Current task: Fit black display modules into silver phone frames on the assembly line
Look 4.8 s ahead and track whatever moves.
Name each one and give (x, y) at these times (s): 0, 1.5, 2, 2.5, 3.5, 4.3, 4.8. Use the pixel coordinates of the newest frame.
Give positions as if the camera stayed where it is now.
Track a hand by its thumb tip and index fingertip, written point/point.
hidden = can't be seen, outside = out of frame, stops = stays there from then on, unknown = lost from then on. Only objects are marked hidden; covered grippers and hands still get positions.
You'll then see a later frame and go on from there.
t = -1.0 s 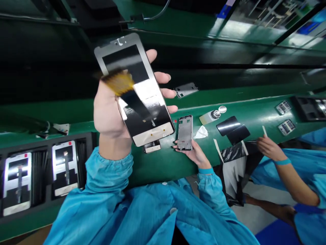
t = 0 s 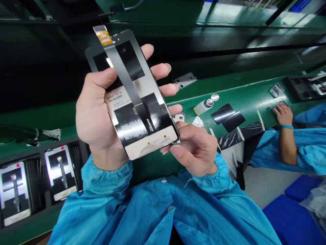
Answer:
black display module with flex cable: (132, 95) hidden hidden hidden (139, 112) (141, 115) (120, 103)
right hand: (171, 152)/(170, 147) (174, 146)/(177, 150) (168, 149)/(169, 150) (175, 142)/(173, 157) (163, 150)/(157, 153) (166, 155)/(160, 156) (172, 147)/(168, 147)

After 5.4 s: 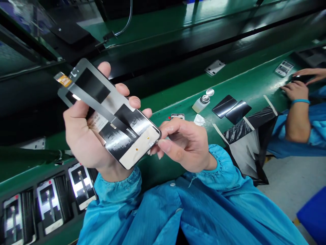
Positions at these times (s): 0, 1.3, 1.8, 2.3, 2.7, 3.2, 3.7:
black display module with flex cable: (110, 114) hidden (76, 106) (75, 107) (79, 108) (76, 105) (70, 100)
right hand: (156, 146)/(156, 147) (159, 142)/(159, 138) (157, 138)/(166, 139) (159, 140)/(159, 138) (155, 146)/(159, 141) (155, 140)/(164, 142) (166, 136)/(170, 142)

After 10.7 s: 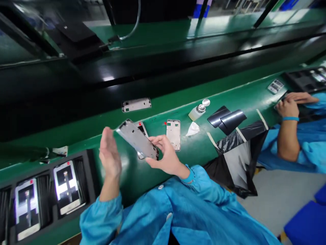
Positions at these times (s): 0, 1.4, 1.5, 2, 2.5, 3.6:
silver phone frame: (138, 140) (85, 181) (97, 177) (131, 161) hidden (106, 135)
black display module with flex cable: (141, 131) (160, 134) (150, 137) (132, 135) hidden (131, 103)
left hand: (101, 145)/(106, 126) (34, 178)/(117, 140) (54, 166)/(125, 153) (113, 176)/(133, 145) unknown
right hand: (141, 163)/(151, 145) (152, 140)/(157, 128) (146, 145)/(150, 124) (137, 132)/(133, 124) (170, 122)/(172, 128) (168, 124)/(170, 125)

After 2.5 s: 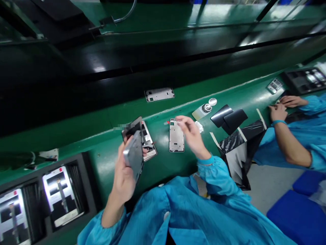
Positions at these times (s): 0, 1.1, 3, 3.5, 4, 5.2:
silver phone frame: hidden (109, 143) hidden (165, 150) (99, 148) (107, 164)
black display module with flex cable: hidden (132, 102) (230, 108) (194, 85) (195, 115) (172, 120)
right hand: (177, 124)/(178, 129) (170, 123)/(172, 124) (229, 162)/(198, 110) (208, 102)/(171, 107) (196, 136)/(177, 127) (180, 193)/(171, 137)

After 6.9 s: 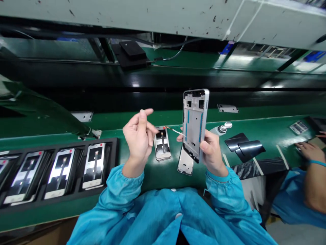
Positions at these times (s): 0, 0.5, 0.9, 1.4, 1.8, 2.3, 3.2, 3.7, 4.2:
silver phone frame: (195, 125) (166, 134) (182, 158) (186, 159) (180, 148) (181, 123) (191, 101) hidden hidden
black display module with flex cable: (199, 125) (168, 134) (182, 159) (186, 160) (180, 148) (181, 123) (191, 101) hidden hidden
silver phone frame: (185, 162) (185, 162) (185, 162) (185, 162) (185, 162) (185, 162) (185, 162) (190, 151) (239, 132)
left hand: (145, 108)/(154, 116) (158, 123)/(167, 104) (156, 135)/(187, 139) (165, 142)/(187, 139) (171, 109)/(182, 118) (154, 86)/(175, 87) (163, 81)/(192, 82) unknown
right hand: (198, 145)/(184, 135) (168, 159)/(174, 128) (200, 138)/(170, 135) (193, 139)/(197, 157) (192, 119)/(188, 137) (201, 151)/(203, 173) (193, 139)/(185, 136) (181, 161)/(194, 150) (207, 153)/(245, 136)

